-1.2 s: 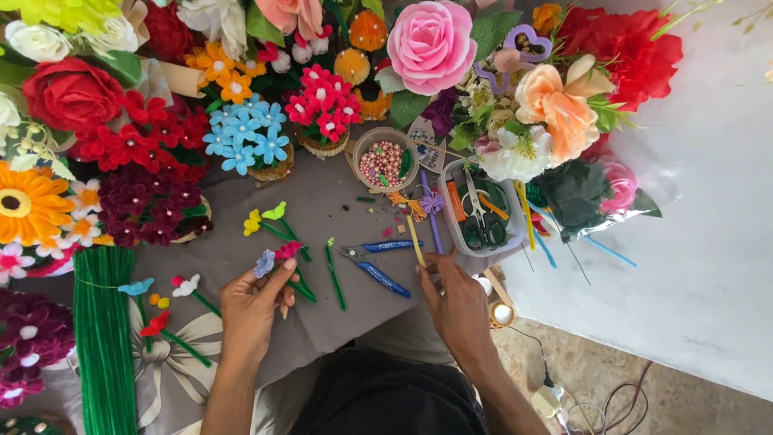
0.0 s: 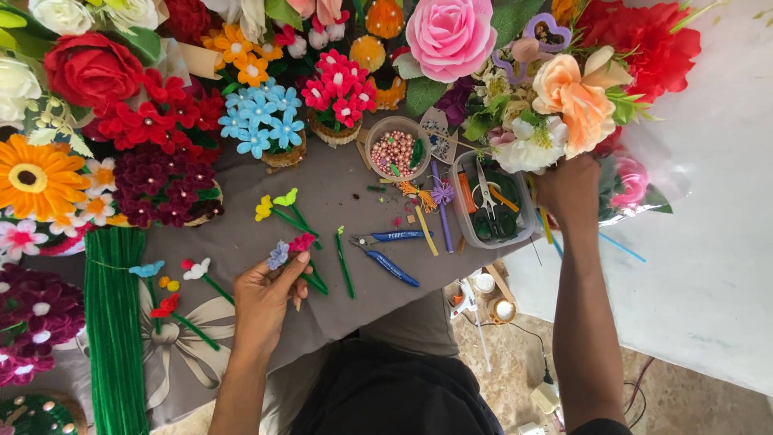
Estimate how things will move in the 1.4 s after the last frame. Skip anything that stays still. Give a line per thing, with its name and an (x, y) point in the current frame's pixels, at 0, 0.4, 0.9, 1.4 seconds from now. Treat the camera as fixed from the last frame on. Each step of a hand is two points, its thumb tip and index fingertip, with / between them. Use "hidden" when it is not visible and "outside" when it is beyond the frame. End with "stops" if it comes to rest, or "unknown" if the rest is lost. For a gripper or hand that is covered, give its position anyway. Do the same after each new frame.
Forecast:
short pale yellow-green strip: hidden hidden (540, 187) (301, 267)
left hand: (308, 254)/(308, 260) (306, 251)/(309, 255) (310, 253)/(311, 259) (290, 263)/(294, 268)
right hand: (542, 172)/(546, 173) (577, 163)/(577, 168) (544, 210)/(539, 209) (315, 281)/(318, 277)

